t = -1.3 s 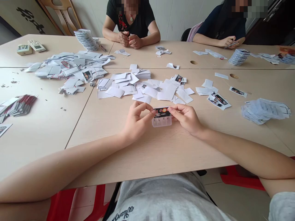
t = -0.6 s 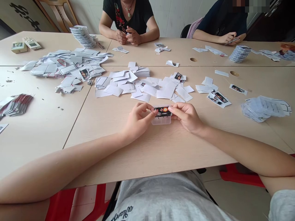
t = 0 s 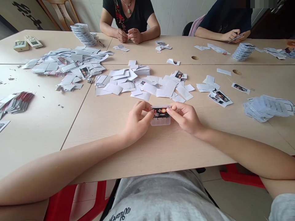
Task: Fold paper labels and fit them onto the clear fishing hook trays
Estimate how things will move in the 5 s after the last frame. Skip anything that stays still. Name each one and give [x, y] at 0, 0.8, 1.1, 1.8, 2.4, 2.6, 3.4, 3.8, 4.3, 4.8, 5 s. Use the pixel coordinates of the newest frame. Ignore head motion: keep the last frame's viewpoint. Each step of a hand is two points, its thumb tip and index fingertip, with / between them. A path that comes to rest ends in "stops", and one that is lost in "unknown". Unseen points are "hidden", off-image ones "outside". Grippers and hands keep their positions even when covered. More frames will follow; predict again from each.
clear plastic fishing hook tray: [161, 117] [162, 118] [163, 118] [163, 119] [164, 119] [164, 119] [164, 120] [164, 118] [164, 119] [164, 124] [162, 126]
black printed paper label: [160, 112] [162, 113] [163, 113] [163, 113] [163, 114] [163, 114] [163, 114] [163, 111] [164, 111] [164, 116] [163, 118]
left hand: [153, 112]/[151, 115] [156, 110]/[151, 117] [156, 110]/[151, 117] [156, 111]/[151, 117] [157, 112]/[152, 117] [157, 112]/[152, 117] [157, 112]/[152, 117] [156, 109]/[152, 115] [157, 107]/[155, 112] [161, 110]/[157, 122] [161, 112]/[158, 122]
right hand: [168, 110]/[174, 117] [169, 110]/[176, 118] [169, 110]/[177, 118] [169, 111]/[178, 119] [169, 112]/[178, 119] [169, 112]/[179, 119] [169, 112]/[180, 119] [170, 110]/[186, 118] [172, 108]/[187, 117] [171, 115]/[187, 124] [171, 118]/[185, 127]

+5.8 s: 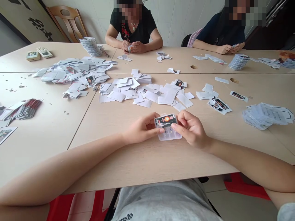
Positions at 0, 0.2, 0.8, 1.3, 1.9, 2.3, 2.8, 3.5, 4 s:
clear plastic fishing hook tray: [168, 128] [168, 134] [165, 145] [166, 136] [170, 124] [170, 129] [170, 134] [166, 135] [167, 134]
black printed paper label: [165, 121] [164, 127] [159, 139] [162, 129] [169, 117] [169, 121] [170, 126] [167, 128] [167, 126]
left hand: [165, 130]/[161, 126] [166, 137]/[160, 134] [165, 130]/[155, 140] [167, 128]/[163, 129] [164, 121]/[163, 123] [167, 125]/[164, 125] [166, 131]/[164, 129] [164, 121]/[161, 130] [163, 120]/[161, 130]
right hand: [173, 127]/[186, 127] [174, 129]/[185, 130] [168, 137]/[176, 133] [169, 131]/[177, 128] [177, 120]/[184, 115] [171, 125]/[170, 110] [168, 124]/[161, 119] [172, 120]/[159, 121] [171, 117]/[159, 122]

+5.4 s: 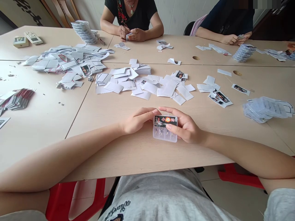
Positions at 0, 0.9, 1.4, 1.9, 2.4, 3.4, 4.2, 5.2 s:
clear plastic fishing hook tray: [165, 128] [168, 125] [168, 125] [164, 113] [163, 111] [162, 109] [162, 108] [160, 111]
black printed paper label: [166, 121] [169, 117] [169, 117] [161, 107] [164, 111] hidden hidden hidden
left hand: [159, 113]/[162, 122] [164, 121]/[162, 121] [163, 121]/[164, 120] [162, 118]/[158, 115] [161, 124]/[159, 119] [156, 120]/[160, 118] [156, 120]/[157, 119] [157, 122]/[155, 121]
right hand: [167, 127]/[159, 109] [169, 123]/[162, 107] [169, 122]/[162, 107] [168, 110]/[173, 96] [170, 110]/[168, 100] [171, 115]/[173, 105] [171, 114]/[172, 104] [169, 113]/[170, 105]

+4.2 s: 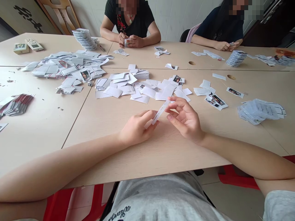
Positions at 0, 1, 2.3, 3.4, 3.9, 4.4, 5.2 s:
clear plastic fishing hook tray: [161, 112] [159, 114] [158, 115] [161, 119] [162, 121] [161, 122] [159, 116]
left hand: [155, 123]/[156, 122] [157, 125]/[154, 124] [157, 125]/[154, 124] [158, 130]/[157, 128] [160, 132]/[156, 131] [156, 133]/[156, 133] [154, 128]/[152, 125]
right hand: [170, 118]/[170, 108] [168, 116]/[168, 108] [168, 116]/[168, 108] [168, 114]/[170, 110] [167, 117]/[169, 113] stops

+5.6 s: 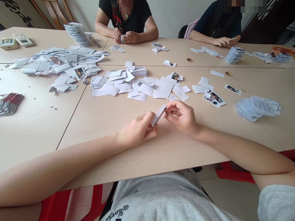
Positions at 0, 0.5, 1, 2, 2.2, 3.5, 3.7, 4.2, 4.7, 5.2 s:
left hand: [152, 128]/[151, 126] [152, 127]/[151, 126] [152, 124]/[151, 122] [152, 123]/[149, 120] [154, 122]/[150, 122] [152, 114]/[149, 118] [153, 114]/[149, 118] [153, 113]/[149, 118] [152, 113]/[147, 118] [154, 118]/[151, 120]
right hand: [165, 115]/[167, 111] [164, 113]/[166, 111] [163, 113]/[165, 111] [162, 112]/[164, 115] [163, 112]/[164, 117] [164, 113]/[168, 118] [164, 114]/[168, 118] [164, 118]/[167, 121] [164, 122]/[164, 125] [162, 118]/[173, 119]

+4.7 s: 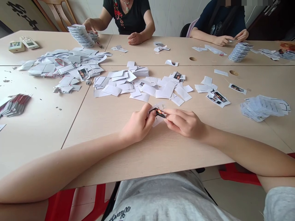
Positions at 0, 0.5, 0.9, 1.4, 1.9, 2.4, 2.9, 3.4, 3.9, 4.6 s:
clear plastic fishing hook tray: [158, 115] [160, 113] [159, 114] [159, 113] [160, 111] [166, 119] [169, 128] [170, 130] [169, 130] [167, 128]
black printed paper label: [159, 112] [163, 113] [161, 111] [162, 112] [162, 111] [165, 115] [168, 122] [169, 125] [168, 125] [166, 121]
left hand: [154, 113]/[149, 118] [156, 118]/[153, 120] [157, 116]/[150, 118] [159, 118]/[151, 122] [157, 116]/[151, 120] [161, 121]/[154, 128] [164, 128]/[157, 136] [164, 130]/[156, 137] [164, 129]/[158, 136] [163, 122]/[160, 131]
right hand: [167, 122]/[166, 125] [164, 118]/[176, 119] [167, 114]/[171, 119] [167, 112]/[166, 115] [169, 113]/[169, 118] [173, 111]/[173, 117] [175, 116]/[189, 126] [176, 118]/[193, 127] [175, 118]/[194, 125] [162, 118]/[165, 125]

